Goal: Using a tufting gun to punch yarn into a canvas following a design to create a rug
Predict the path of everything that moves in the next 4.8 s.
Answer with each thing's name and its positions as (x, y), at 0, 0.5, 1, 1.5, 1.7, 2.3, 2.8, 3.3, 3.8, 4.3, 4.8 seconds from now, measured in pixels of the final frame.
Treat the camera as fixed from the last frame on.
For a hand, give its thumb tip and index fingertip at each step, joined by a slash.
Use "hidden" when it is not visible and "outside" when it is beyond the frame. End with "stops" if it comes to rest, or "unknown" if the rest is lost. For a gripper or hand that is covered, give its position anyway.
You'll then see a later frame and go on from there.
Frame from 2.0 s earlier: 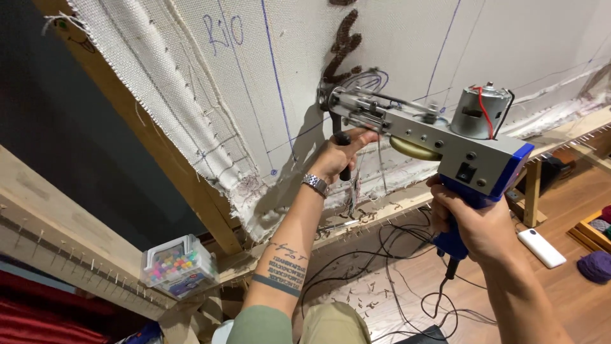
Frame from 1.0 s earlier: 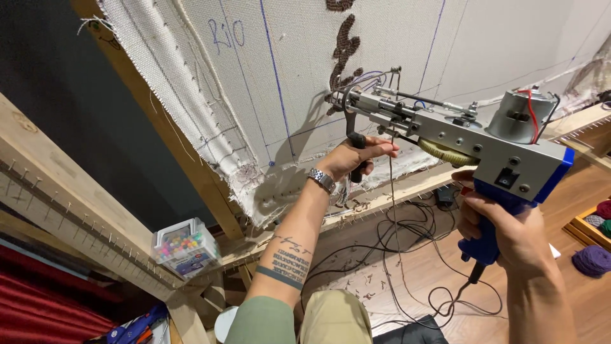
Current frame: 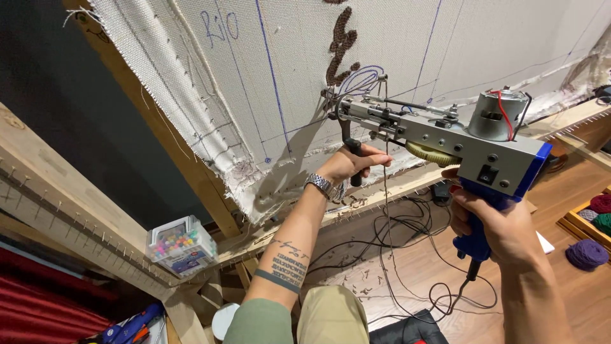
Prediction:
silver and blue tufting gun: (458, 146) (429, 137) (413, 132) (414, 128) (425, 131) (477, 147) (469, 149) (459, 147) (437, 139) (411, 132) (418, 129)
brown yarn strand: (387, 196) (378, 177) (370, 165) (372, 161) (376, 165) (397, 181) (392, 189) (387, 191) (384, 181) (380, 163) (373, 161)
left hand: (387, 159)/(391, 161) (375, 136)/(379, 140) (361, 127)/(367, 129) (362, 123)/(366, 121) (365, 134)/(356, 116) (397, 146)/(404, 145) (388, 150)/(396, 150) (385, 158)/(389, 161) (378, 145)/(385, 140) (360, 124)/(366, 129) (364, 122)/(371, 120)
right hand: (456, 193)/(446, 177) (424, 176)/(420, 162) (408, 168)/(404, 165) (410, 165)/(405, 161) (421, 171)/(414, 158) (471, 199)/(468, 180) (467, 198)/(463, 183) (456, 193)/(451, 177) (434, 179)/(428, 162) (406, 169)/(405, 167) (412, 168)/(406, 162)

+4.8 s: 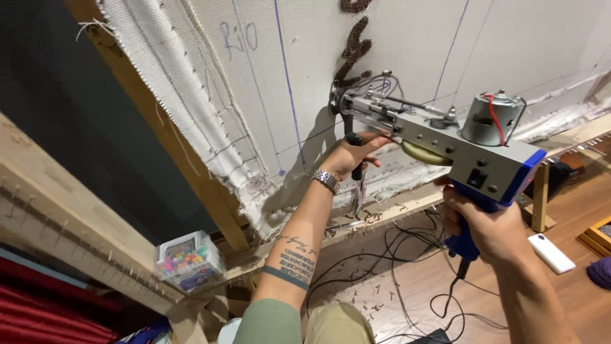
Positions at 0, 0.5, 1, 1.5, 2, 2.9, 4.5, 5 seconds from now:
silver and blue tufting gun: (451, 148) (506, 175) (543, 191) (400, 216) (382, 239) (399, 249) (454, 204) (424, 226)
brown yarn strand: (397, 180) (434, 198) (439, 211) (404, 305) (404, 305) (404, 305) (458, 274) (555, 194)
left hand: (388, 138)/(394, 135) (412, 170)/(418, 158) (432, 182)/(440, 185) (331, 219)/(336, 232) (324, 239)/(326, 252) (333, 249)/(337, 257) (400, 223)/(407, 232) (366, 239)/(364, 245)
right hand: (448, 194)/(440, 186) (507, 232)/(503, 217) (542, 254)/(526, 224) (464, 243)/(416, 232) (349, 148)/(350, 108) (350, 144)/(344, 110) outside (582, 159)/(577, 151)

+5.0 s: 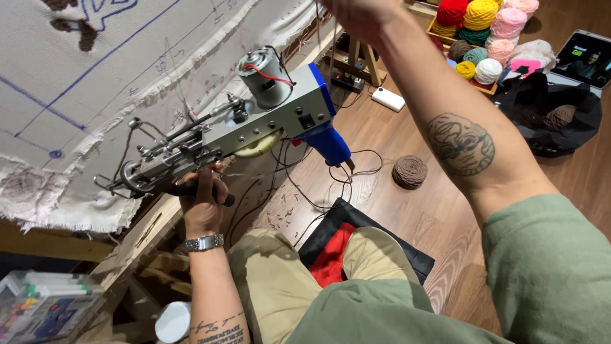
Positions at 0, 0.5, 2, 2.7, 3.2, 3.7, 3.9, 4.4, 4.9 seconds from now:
silver and blue tufting gun: (252, 129) (253, 127) (300, 105) (278, 71) (241, 39) (233, 36) (231, 37) (199, 44) (201, 54)
brown yarn strand: (318, 43) (340, 140) (255, 185) (256, 157) (210, 119) (209, 115) (208, 114) (204, 107) (200, 106)
left hand: (205, 171)/(204, 179) (201, 172)/(192, 179) (234, 154)/(241, 151) (201, 105)/(218, 104) (168, 69)/(183, 79) (161, 69)/(177, 75) (161, 68)/(175, 75) (144, 66)/(151, 64) (142, 67)/(146, 64)
right hand: outside (343, 114)/(336, 103) (317, 134)/(311, 136) (292, 116)/(301, 107) (247, 95)/(266, 93) (238, 89)/(255, 89) (235, 91)/(251, 87) (196, 101)/(210, 113) (185, 103)/(191, 106)

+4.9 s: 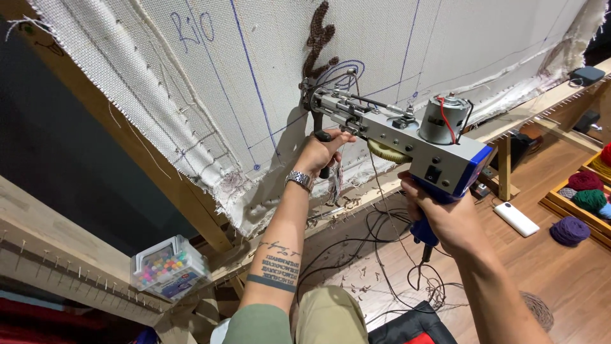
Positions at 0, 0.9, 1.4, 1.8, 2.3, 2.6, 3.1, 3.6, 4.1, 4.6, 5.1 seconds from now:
silver and blue tufting gun: (411, 146) (450, 158) (438, 154) (438, 152) (456, 158) (454, 155) (450, 152) (415, 145) (409, 143) (406, 134) (430, 143)
brown yarn strand: (377, 178) (395, 187) (389, 184) (382, 178) (392, 185) (393, 185) (390, 184) (377, 177) (375, 175) (382, 172) (386, 178)
left hand: (347, 136)/(347, 134) (374, 147)/(375, 150) (368, 144)/(368, 149) (365, 142)/(364, 144) (373, 147)/(369, 143) (373, 145)/(369, 141) (371, 144)/(366, 141) (351, 137)/(349, 132) (343, 134)/(344, 132) (342, 126)/(343, 127) (360, 136)/(346, 122)
right hand: (403, 184)/(403, 187) (453, 202)/(443, 196) (440, 198)/(434, 189) (440, 194)/(444, 197) (452, 197)/(451, 195) (452, 197)/(449, 193) (448, 192)/(441, 185) (414, 187)/(422, 172) (405, 183)/(404, 183) (409, 175)/(405, 175) (429, 185)/(421, 174)

